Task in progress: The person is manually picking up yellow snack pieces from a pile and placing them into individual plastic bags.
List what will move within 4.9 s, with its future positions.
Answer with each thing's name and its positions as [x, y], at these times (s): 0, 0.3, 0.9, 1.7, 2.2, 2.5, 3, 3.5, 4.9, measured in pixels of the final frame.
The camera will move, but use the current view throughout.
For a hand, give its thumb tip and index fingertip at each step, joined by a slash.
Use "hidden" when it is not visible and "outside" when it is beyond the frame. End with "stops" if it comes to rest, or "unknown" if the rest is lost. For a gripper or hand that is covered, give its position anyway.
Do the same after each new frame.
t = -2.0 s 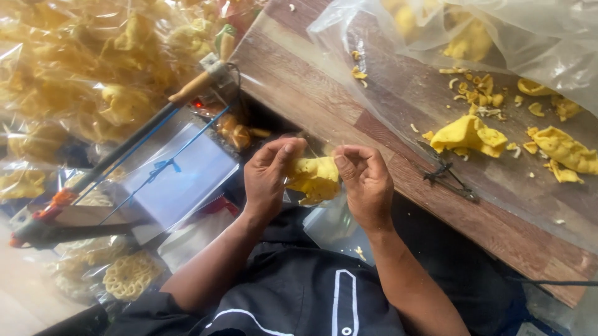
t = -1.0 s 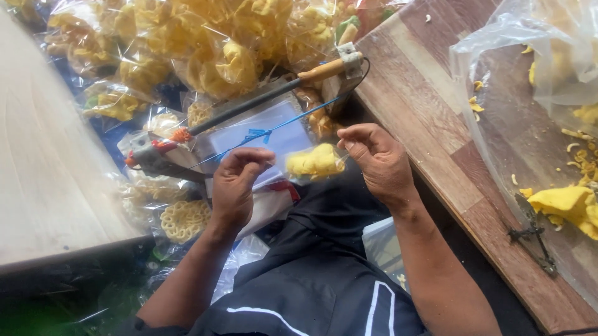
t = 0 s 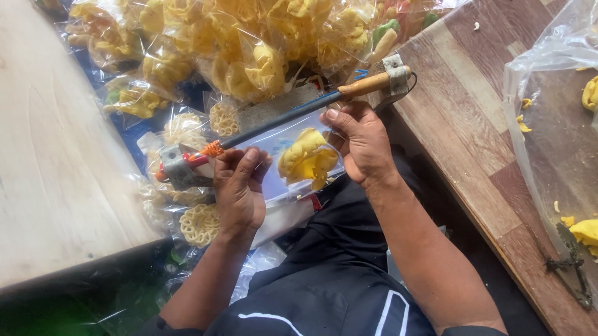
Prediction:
small clear bag filled with yellow snack: [306, 159] [308, 161] [313, 159] [307, 155] [364, 198] [395, 239] [385, 110] stops
left hand: [248, 151]/[238, 148] [248, 151]/[238, 149] [253, 146]/[244, 147] [251, 150]/[243, 149] [349, 213]/[348, 182] [396, 228]/[400, 225] outside outside [451, 301]/[469, 290]
right hand: [329, 111]/[344, 111] [329, 110]/[345, 111] [337, 110]/[356, 112] [336, 112]/[354, 117] [402, 180]/[422, 172] [449, 230]/[444, 229] outside outside outside/[444, 335]

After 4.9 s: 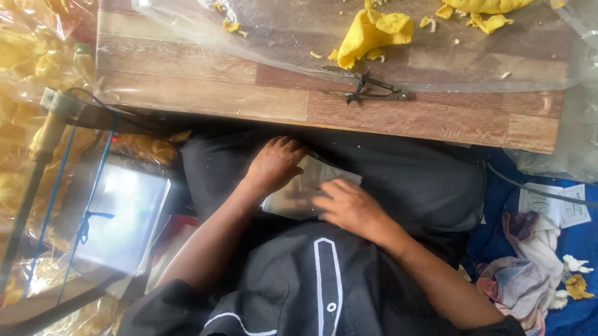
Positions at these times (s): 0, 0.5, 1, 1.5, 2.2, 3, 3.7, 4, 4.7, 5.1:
metal tongs with black handles: [368, 90] [368, 90] [368, 90] [368, 90] [430, 82] [443, 39] [407, 92] [397, 97] [373, 117] [347, 147]
small clear plastic bag: hidden hidden hidden hidden [319, 173] [310, 101] [311, 135] [306, 132] [311, 144] [308, 174]
folded yellow snack piece: [372, 35] [372, 35] [372, 35] [372, 35] [372, 35] [386, 31] [350, 86] [340, 90] [331, 128] [315, 186]
left hand: [301, 172]/[303, 152] [302, 176]/[307, 156] [322, 179]/[327, 159] [336, 177]/[336, 165] [324, 174]/[323, 168] [299, 110]/[293, 109] [305, 118]/[307, 111] [305, 112]/[303, 95] [301, 121]/[304, 92] [333, 150]/[334, 110]
right hand: [324, 212]/[316, 199] [339, 218]/[343, 216] [408, 192]/[407, 188] [419, 117]/[439, 93] [435, 99]/[448, 74] [456, 58]/[459, 47] [420, 106]/[427, 82] [399, 111]/[410, 88] [382, 122]/[383, 104] [350, 153]/[356, 137]

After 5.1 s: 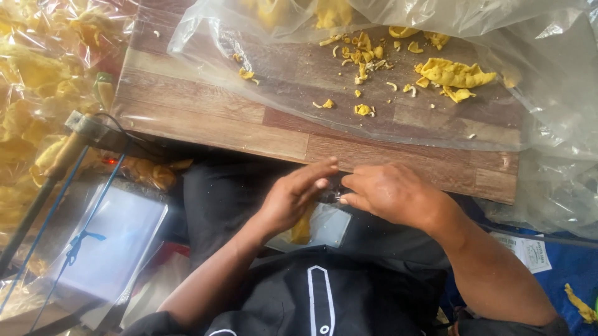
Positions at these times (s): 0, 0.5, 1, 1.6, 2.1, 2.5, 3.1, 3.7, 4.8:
metal tongs with black handles: [335, 191] [372, 172] [461, 49] [472, 88] [475, 64] [466, 79] [392, 105] [390, 108] [384, 159]
small clear plastic bag: [306, 213] [294, 213] [282, 219] [282, 211] [287, 209] [288, 205] [282, 193] [298, 163] [321, 193]
folded yellow snack piece: [301, 227] [297, 214] [278, 219] [278, 207] [283, 206] [287, 204] [281, 193] [293, 165] [308, 200]
long curled yellow snack piece: [455, 73] [455, 73] [455, 73] [455, 73] [456, 73] [323, 68] stops
small yellow snack fragment: hidden hidden hidden [379, 86] [379, 86] [379, 86] [379, 86] [371, 86] [325, 178]
left hand: [330, 194]/[331, 160] [293, 211]/[302, 182] [275, 224]/[286, 198] [271, 217]/[280, 197] [276, 217]/[285, 192] [282, 222]/[291, 191] [303, 216]/[281, 165] [312, 192]/[295, 140] [306, 225]/[310, 154]
right hand: [343, 196]/[347, 183] [392, 187]/[388, 157] [462, 55]/[470, 66] [486, 111]/[489, 113] [489, 93]/[484, 98] [466, 108]/[473, 106] [398, 121]/[405, 122] [413, 124]/[414, 120] [426, 178]/[414, 144]

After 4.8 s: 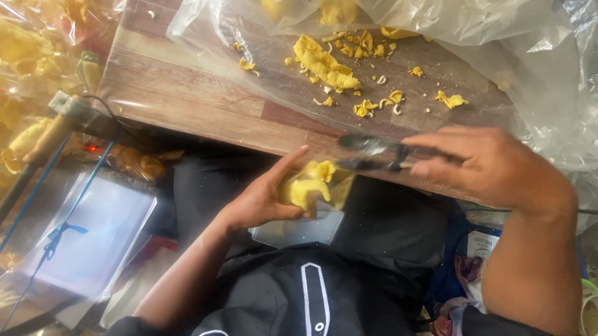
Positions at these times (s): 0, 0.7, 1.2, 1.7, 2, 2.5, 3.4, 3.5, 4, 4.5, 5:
metal tongs with black handles: [383, 154] [409, 105] [402, 112] [483, 113] [449, 107] [403, 118] [378, 98] [364, 93] [411, 115] stops
small clear plastic bag: [316, 187] [298, 170] [320, 158] [302, 159] [304, 159] [312, 156] [294, 158] [303, 168] [299, 176] [293, 170] [264, 170]
folded yellow snack piece: [304, 193] [293, 178] [312, 165] [298, 167] [300, 166] [306, 164] [288, 168] [294, 175] [295, 183] [292, 180] [263, 174]
small yellow snack fragment: [321, 171] [306, 153] [329, 147] [312, 149] [314, 149] hidden hidden hidden hidden hidden hidden
small yellow snack fragment: [451, 100] [451, 100] [451, 100] [451, 100] [451, 100] [396, 90] [295, 140] [311, 151] [304, 146] [294, 149] hidden
left hand: [300, 218]/[306, 146] [303, 199]/[289, 135] [320, 188]/[313, 128] [302, 190]/[296, 133] [304, 190]/[298, 133] [304, 188]/[302, 128] [299, 188]/[281, 131] [303, 192]/[288, 134] [300, 202]/[290, 136] [291, 174]/[278, 141] [250, 162]/[251, 145]
right hand: [423, 175]/[412, 141] [417, 120]/[422, 116] [426, 132]/[422, 123] [491, 132]/[486, 138] [461, 123]/[454, 130] [431, 137]/[426, 130] [390, 113]/[397, 97] [375, 106]/[382, 95] [388, 130]/[403, 104] [311, 141]/[307, 137] [277, 141]/[273, 143]

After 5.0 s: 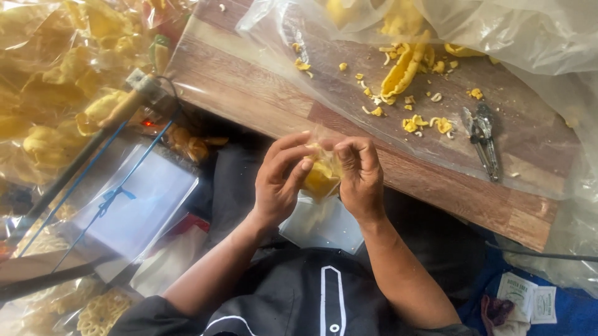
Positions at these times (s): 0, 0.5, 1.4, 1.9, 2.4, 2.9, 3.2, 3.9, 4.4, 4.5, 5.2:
metal tongs with black handles: [483, 140] [483, 140] [483, 140] [483, 140] [483, 140] [483, 140] [483, 140] [483, 140] [462, 133] [465, 139] [530, 126]
small clear plastic bag: [320, 173] [230, 171] [55, 221] [39, 223] [36, 217] [41, 218] [43, 222] hidden hidden hidden hidden
folded yellow snack piece: [319, 177] [231, 172] [55, 223] [38, 226] [35, 220] [41, 221] [43, 223] hidden hidden hidden hidden
left hand: [308, 163]/[312, 147] [174, 157]/[182, 158] [23, 248]/[10, 240] outside outside outside outside [20, 209]/[56, 144] [334, 212]/[337, 200] [323, 213]/[329, 199] [329, 198]/[327, 192]
right hand: [338, 147]/[333, 148] [274, 129]/[274, 137] [71, 183]/[64, 180] [24, 160]/[48, 149] [13, 153]/[41, 145] [22, 152]/[52, 145] [52, 149]/[70, 143] [403, 140]/[412, 128] [446, 163]/[467, 147] [448, 162]/[472, 146] [528, 133]/[510, 143]

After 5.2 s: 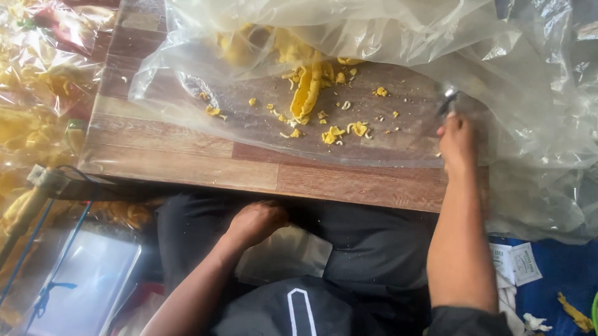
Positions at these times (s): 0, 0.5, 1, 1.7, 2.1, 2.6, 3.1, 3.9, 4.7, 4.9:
metal tongs with black handles: [448, 106] [444, 107] [439, 109] [425, 152] [425, 152] [418, 140] [434, 131] [334, 124] [372, 178] [360, 191]
long curled yellow snack piece: [306, 92] [306, 92] [306, 92] [306, 92] [306, 92] [306, 92] [306, 92] [338, 88] [340, 134] [330, 147]
small clear plastic bag: hidden hidden hidden [284, 235] [298, 240] [300, 228] [266, 211] [249, 201] [232, 167] [235, 172]
large translucent plastic sack: [360, 45] [358, 19] [348, 59] stops
left hand: [286, 226]/[283, 220] [284, 230]/[283, 217] [288, 231]/[288, 225] [257, 216]/[253, 218] [275, 221]/[284, 213] [266, 217]/[269, 208] [249, 215]/[250, 209] [245, 208]/[238, 196] [239, 168]/[238, 157] [239, 173]/[238, 162]
right hand: [451, 112]/[441, 124] outside [457, 116]/[458, 115] [316, 227]/[310, 210] [320, 233]/[319, 239] [399, 163]/[427, 143] [444, 157]/[449, 149] [354, 134]/[355, 131] [413, 195]/[406, 171] [399, 205]/[392, 181]

